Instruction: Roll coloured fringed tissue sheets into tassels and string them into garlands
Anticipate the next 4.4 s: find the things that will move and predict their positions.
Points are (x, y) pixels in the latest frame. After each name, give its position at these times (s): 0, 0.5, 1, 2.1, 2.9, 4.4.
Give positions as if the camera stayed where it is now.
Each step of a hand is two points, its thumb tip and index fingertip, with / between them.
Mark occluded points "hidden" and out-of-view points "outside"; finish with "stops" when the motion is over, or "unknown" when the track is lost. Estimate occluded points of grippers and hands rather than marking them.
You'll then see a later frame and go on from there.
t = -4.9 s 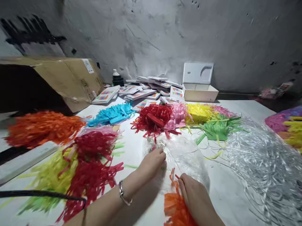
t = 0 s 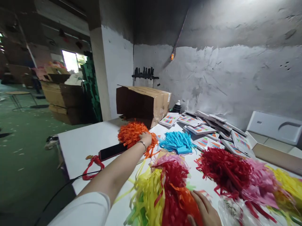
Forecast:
stack of orange fringed tissue sheets: (136, 136) (167, 123) hidden hidden hidden hidden
left hand: (158, 134)/(155, 131) (163, 112)/(164, 111) (212, 190)/(219, 195) outside outside unknown

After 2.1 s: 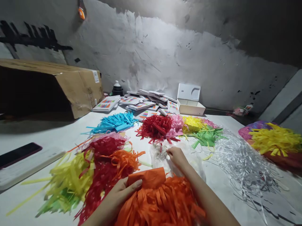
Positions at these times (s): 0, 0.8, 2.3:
stack of orange fringed tissue sheets: (158, 201) (152, 197) outside
left hand: (146, 181)/(153, 177) (131, 176)/(140, 180) (148, 210)/(156, 213)
right hand: (164, 151)/(166, 149) (164, 148)/(164, 150) (164, 199)/(153, 188)

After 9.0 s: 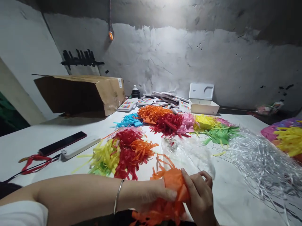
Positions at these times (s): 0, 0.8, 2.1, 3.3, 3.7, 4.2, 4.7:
orange fringed tissue sheet: (170, 188) (167, 191) (165, 188) (160, 184) (162, 186) (157, 184) (161, 187)
left hand: (178, 205)/(184, 210) (144, 174)/(149, 170) (153, 186)/(153, 193) (153, 187)/(153, 192) (151, 179)/(149, 185) (154, 183)/(153, 188) (150, 181)/(150, 186)
right hand: (187, 182)/(182, 170) (179, 205)/(168, 193) (175, 191)/(174, 196) (167, 190)/(164, 192) (173, 180)/(174, 184) (160, 186)/(158, 187) (175, 184)/(175, 190)

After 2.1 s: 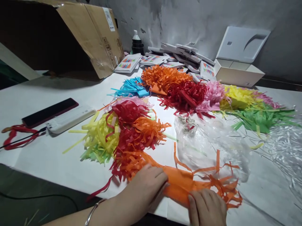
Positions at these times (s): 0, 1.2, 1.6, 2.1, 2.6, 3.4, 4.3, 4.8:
orange fringed tissue sheet: (179, 184) (174, 180) (176, 180) (171, 181) (176, 182) (173, 186) (179, 194) (182, 186)
left hand: (164, 181)/(164, 187) (164, 184)/(164, 189) (161, 169)/(158, 174) (165, 180)/(164, 185) (160, 174)/(160, 179) (165, 181)/(162, 186) (176, 203)/(183, 205) outside
right hand: (193, 192)/(190, 195) (184, 195)/(179, 192) (191, 178)/(191, 181) (174, 188)/(171, 185) (194, 183)/(192, 188) (185, 193)/(181, 196) (194, 212)/(183, 200) unknown

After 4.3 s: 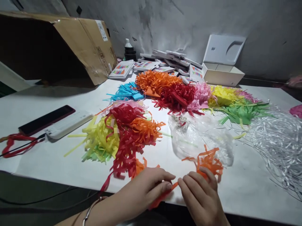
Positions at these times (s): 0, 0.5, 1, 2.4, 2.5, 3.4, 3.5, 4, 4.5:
orange fringed tissue sheet: (176, 185) (180, 177) (189, 177) (185, 176) (183, 178) (164, 168) (157, 163) (132, 132) (132, 132)
left hand: (171, 185)/(177, 187) (197, 196)/(188, 198) (199, 146)/(201, 148) (189, 162)/(186, 158) (184, 165)/(183, 162) (150, 175)/(153, 176) (139, 161)/(140, 165) (131, 88)/(130, 85) unknown

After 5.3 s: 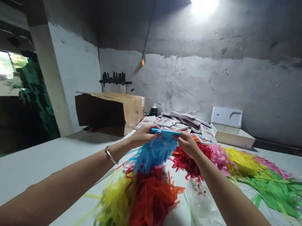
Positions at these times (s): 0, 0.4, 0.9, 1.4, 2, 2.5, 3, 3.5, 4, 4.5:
stack of blue fringed tissue sheets: (156, 149) outside outside outside outside outside outside outside hidden hidden
pink tissue strip: hidden (196, 225) outside outside outside outside hidden hidden hidden hidden
left hand: (162, 137)/(161, 133) (184, 198)/(200, 163) unknown
right hand: (173, 135)/(172, 133) (247, 182)/(237, 185) outside (201, 183)/(201, 178) (196, 205)/(191, 195) unknown

